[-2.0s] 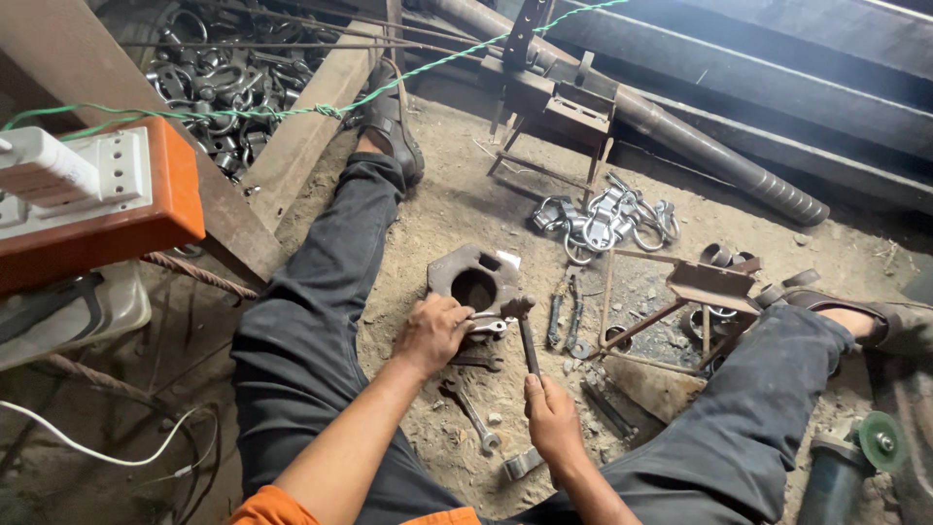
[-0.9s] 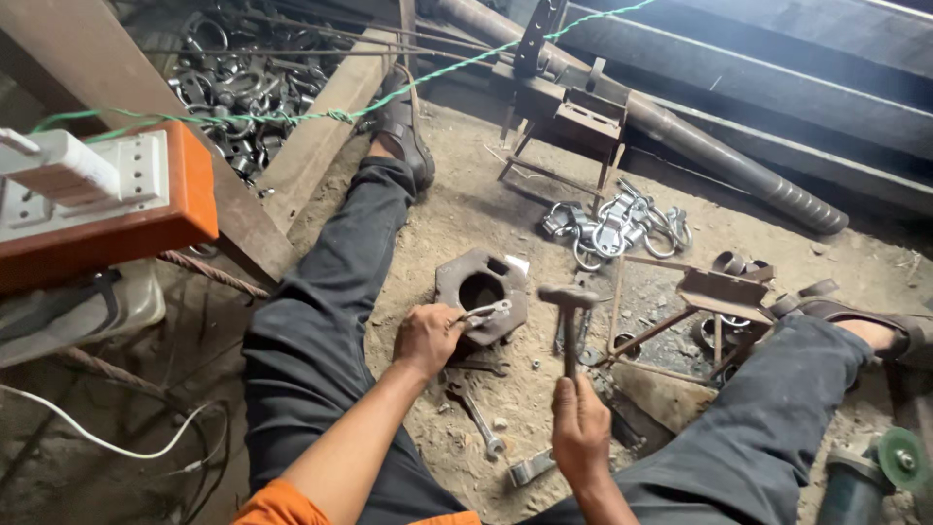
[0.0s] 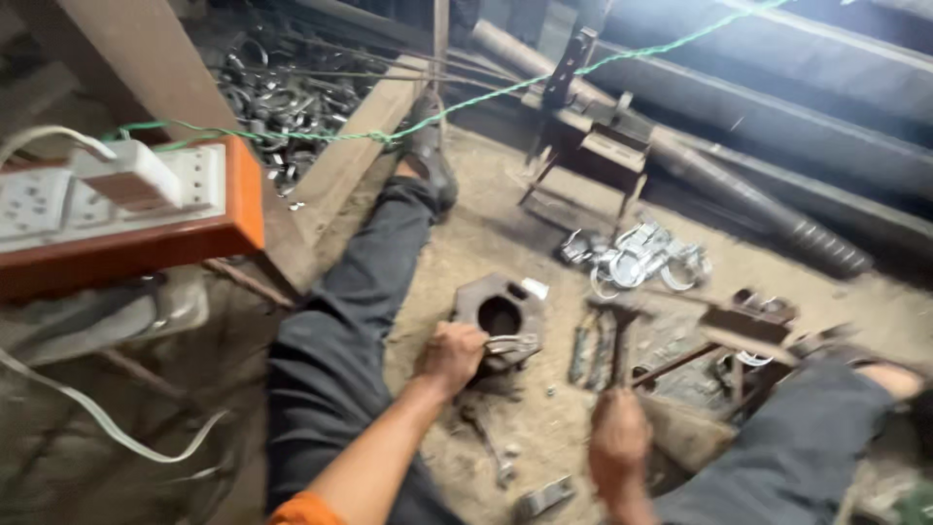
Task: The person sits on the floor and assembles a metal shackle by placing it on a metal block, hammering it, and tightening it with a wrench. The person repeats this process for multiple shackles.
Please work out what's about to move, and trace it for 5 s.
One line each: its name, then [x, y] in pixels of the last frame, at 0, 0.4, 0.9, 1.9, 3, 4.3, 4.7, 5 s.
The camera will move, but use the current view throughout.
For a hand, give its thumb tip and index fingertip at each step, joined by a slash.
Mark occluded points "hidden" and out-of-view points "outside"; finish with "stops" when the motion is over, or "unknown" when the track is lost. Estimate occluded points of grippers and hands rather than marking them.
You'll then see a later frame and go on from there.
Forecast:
hammer: [620, 357] [568, 377] [566, 388] [581, 399] [581, 399] [548, 355] [719, 352] [585, 385]
U-shaped steel shackle bow: [503, 344] [488, 312] [511, 331] [509, 359] [507, 343] [486, 329] [488, 327] [503, 365]
folded steel bracket with hole: [544, 499] [544, 499] [544, 499] [539, 456] [556, 420] [502, 454] stops
left hand: [474, 332]/[472, 335] [478, 321]/[478, 329] [493, 333]/[497, 341] [508, 331]/[509, 342] [497, 333]/[502, 336] [469, 332]/[468, 334] stops
right hand: [569, 380]/[574, 377] [574, 404]/[580, 407] [564, 416]/[572, 395] [532, 467]/[540, 453] [534, 439]/[544, 423] [553, 384]/[546, 399] [686, 379]/[651, 377] [576, 403]/[577, 395]

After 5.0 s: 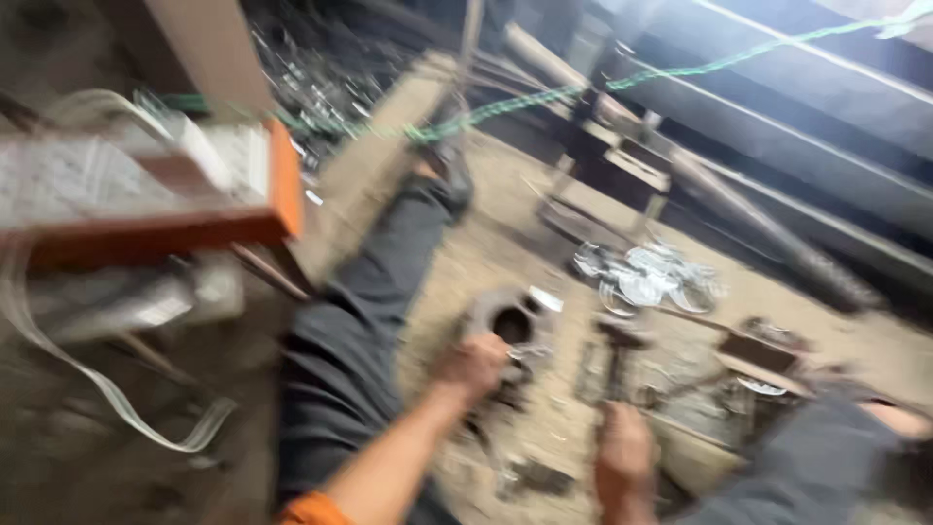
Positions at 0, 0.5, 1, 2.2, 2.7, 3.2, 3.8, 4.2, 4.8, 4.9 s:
hammer: [617, 379] [824, 386] [618, 342] [586, 363] stops
U-shaped steel shackle bow: [522, 353] [514, 319] [511, 314] [516, 344] [515, 362] [516, 352] [518, 318] [518, 301] [495, 270] [490, 263]
folded steel bracket with hole: [539, 477] [539, 477] [539, 477] [549, 429] [598, 389] [596, 393] [596, 367] [562, 304] [542, 272] [539, 266]
left hand: [483, 317]/[484, 322] [493, 318]/[492, 322] [490, 321]/[488, 322] [508, 324]/[512, 334] [514, 333]/[512, 345] [523, 344]/[519, 326] [530, 348]/[513, 323] [513, 324]/[508, 303] [506, 292]/[494, 274] [505, 285]/[490, 265]
right hand: [597, 396]/[598, 388] [732, 430]/[694, 425] [613, 378]/[605, 389] [530, 444]/[538, 425] [553, 404]/[566, 376] [542, 402]/[556, 374] [571, 368]/[580, 354] [561, 388]/[570, 382] [550, 382]/[557, 377] [534, 391]/[543, 391]

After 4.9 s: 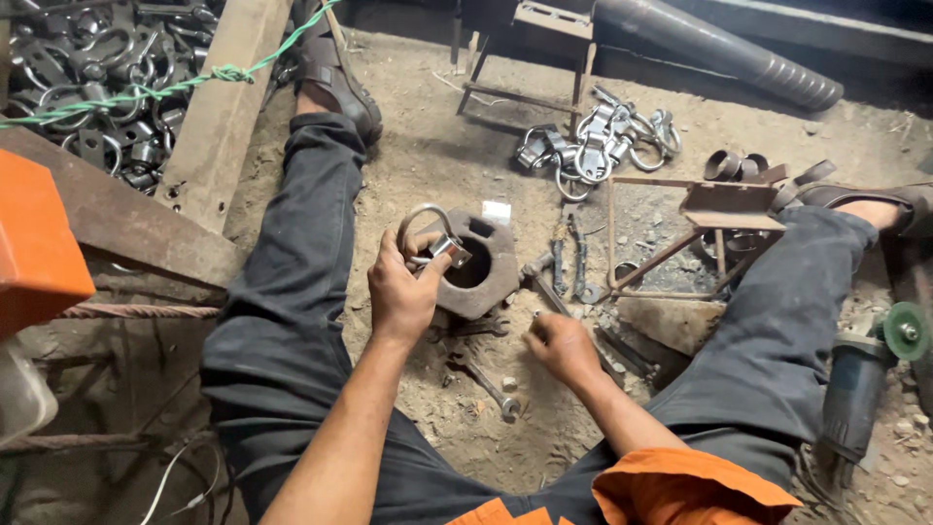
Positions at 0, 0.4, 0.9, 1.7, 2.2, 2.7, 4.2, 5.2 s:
hammer: [557, 303] [557, 303] [557, 303] [557, 303] [557, 303] [557, 303] [533, 290] [579, 295]
U-shaped steel shackle bow: [424, 233] [416, 231] [401, 229] [392, 230] [393, 237] [401, 247] [370, 220] [371, 222]
folded steel bracket with hole: [450, 251] [438, 244] [443, 245] [434, 242] [446, 240] [456, 253] [425, 199] [440, 204]
left hand: [448, 252]/[424, 236] [438, 249]/[414, 241] [430, 247]/[399, 236] [421, 253]/[391, 245] [425, 256]/[396, 246] [432, 266]/[402, 255] [407, 237]/[373, 239] [408, 238]/[373, 241]
right hand: [523, 338]/[532, 334] [502, 372]/[509, 365] [539, 364]/[547, 359] [484, 519]/[466, 514] [553, 329]/[566, 319] [567, 330]/[574, 322] [533, 325]/[541, 308] [604, 296]/[607, 284]

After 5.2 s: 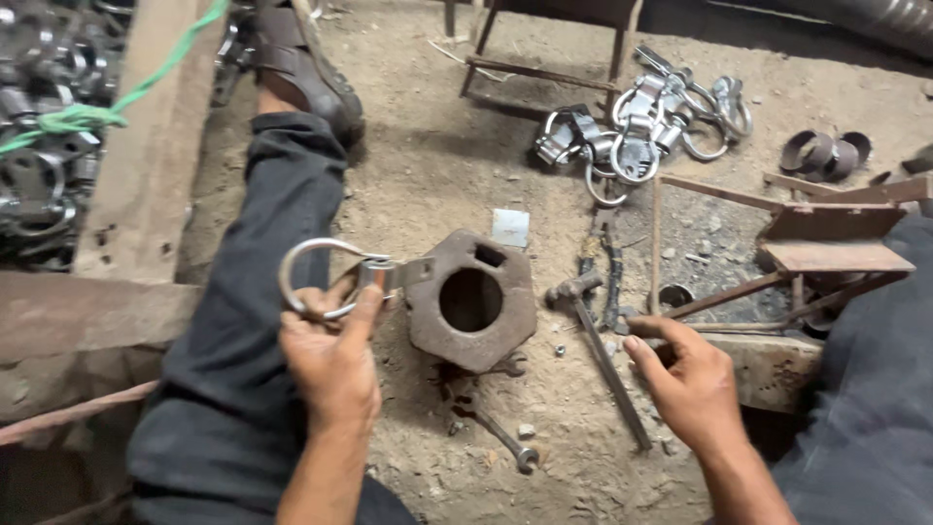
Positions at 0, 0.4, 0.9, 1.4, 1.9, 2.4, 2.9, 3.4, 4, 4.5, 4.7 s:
U-shaped steel shackle bow: [321, 277] [332, 276] [460, 314] [466, 313] [491, 354] [492, 369] [493, 378] [482, 367] [487, 367] [479, 372] [495, 355]
folded steel bracket with hole: [394, 274] [407, 281] [497, 337] [506, 337] [551, 410] [542, 418] [539, 417] [530, 399] [524, 398] [536, 407] [511, 433]
steel bolt: hidden outside [561, 510] [579, 448] [602, 375] [559, 385] [553, 384] [541, 386] [536, 397] [525, 400] [521, 401]
left hand: [371, 293]/[325, 301] [389, 303]/[341, 306] [487, 345]/[455, 335] [493, 351]/[461, 333] [502, 398]/[485, 362] [507, 411]/[505, 349] [514, 411]/[496, 373] [492, 384]/[479, 370] [498, 384]/[487, 366] [500, 390]/[522, 377] [497, 374]/[524, 373]
right hand: [628, 342]/[633, 321] outside/[552, 511] outside unknown

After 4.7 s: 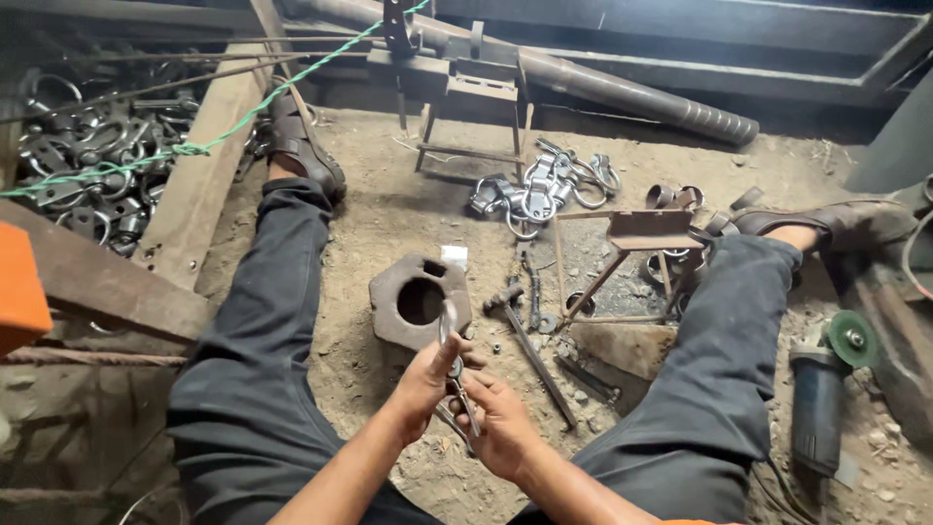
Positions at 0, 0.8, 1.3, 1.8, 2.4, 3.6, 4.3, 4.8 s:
U-shaped steel shackle bow: [448, 330] [438, 317] [435, 316] [437, 324] [435, 330] [441, 333] [438, 331] [430, 321]
folded steel bracket with hole: [462, 394] [438, 386] [435, 387] [438, 396] [435, 401] [441, 399] [435, 376] [429, 368]
steel bolt: [466, 350] [455, 358] [452, 361] [454, 366] [451, 372] [454, 375] [453, 372] [445, 363]
small steel nut: [496, 347] [501, 348] [471, 347] [460, 367] [459, 372] [459, 376] [463, 369] [450, 361]
left hand: [448, 336]/[472, 351] [429, 309]/[429, 330] [416, 307]/[425, 328] [417, 316]/[427, 331] [414, 320]/[427, 334] [423, 321]/[434, 331] [403, 306]/[416, 342] [396, 299]/[409, 334]
right hand: [467, 376]/[455, 373] [498, 355]/[504, 348] [475, 353]/[470, 342] [463, 371]/[461, 361] [467, 365]/[463, 375] [461, 372]/[466, 385] [468, 380]/[476, 393] [452, 414]/[460, 404]

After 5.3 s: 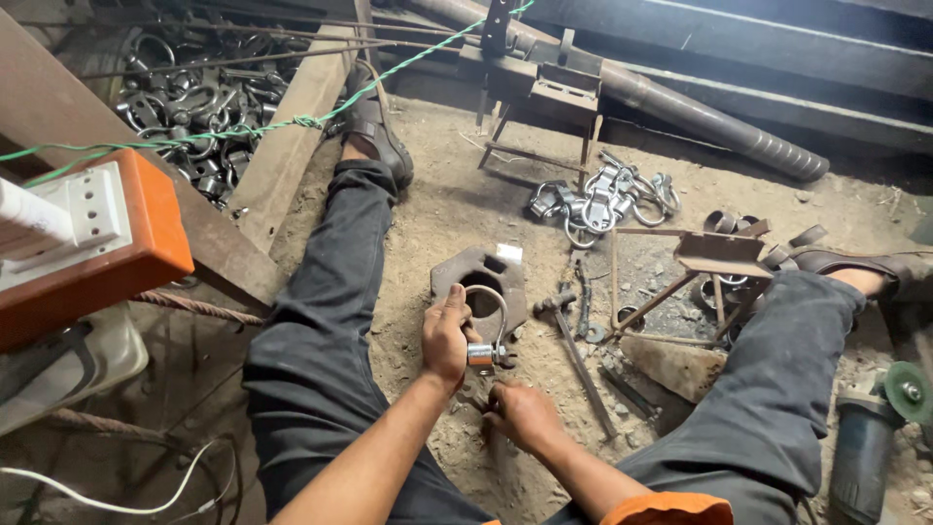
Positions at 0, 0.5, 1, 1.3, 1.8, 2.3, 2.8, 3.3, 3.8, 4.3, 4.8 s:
U-shaped steel shackle bow: [484, 312] [474, 308] [500, 327] [503, 327] [482, 305] [502, 322] [488, 311] [496, 315] [495, 317] [491, 309] [506, 330]
folded steel bracket with hole: [480, 356] [469, 351] [484, 385] [489, 385] [483, 348] [486, 379] [487, 354] [484, 364] [487, 364] [481, 354] [489, 382]
steel wrench: [487, 407] [510, 381] [536, 375] [537, 378] [510, 388] [532, 373] [516, 398] [531, 377] [514, 380] [527, 373] [531, 378]
left hand: [454, 283]/[461, 317] [444, 283]/[452, 315] [485, 295]/[479, 327] [486, 297]/[481, 329] [445, 284]/[465, 314] [481, 290]/[477, 320] [456, 284]/[466, 321] [472, 288]/[472, 315] [473, 289]/[475, 316] [461, 282]/[466, 313] [486, 299]/[484, 326]
right hand: [491, 414]/[498, 401] [510, 390]/[515, 388] [536, 380]/[540, 379] [534, 380]/[531, 383] [520, 381]/[507, 399] [533, 380]/[538, 379] [523, 381]/[513, 410] [527, 379]/[549, 395] [520, 379]/[529, 410] [530, 374]/[536, 408] [525, 382]/[544, 400]

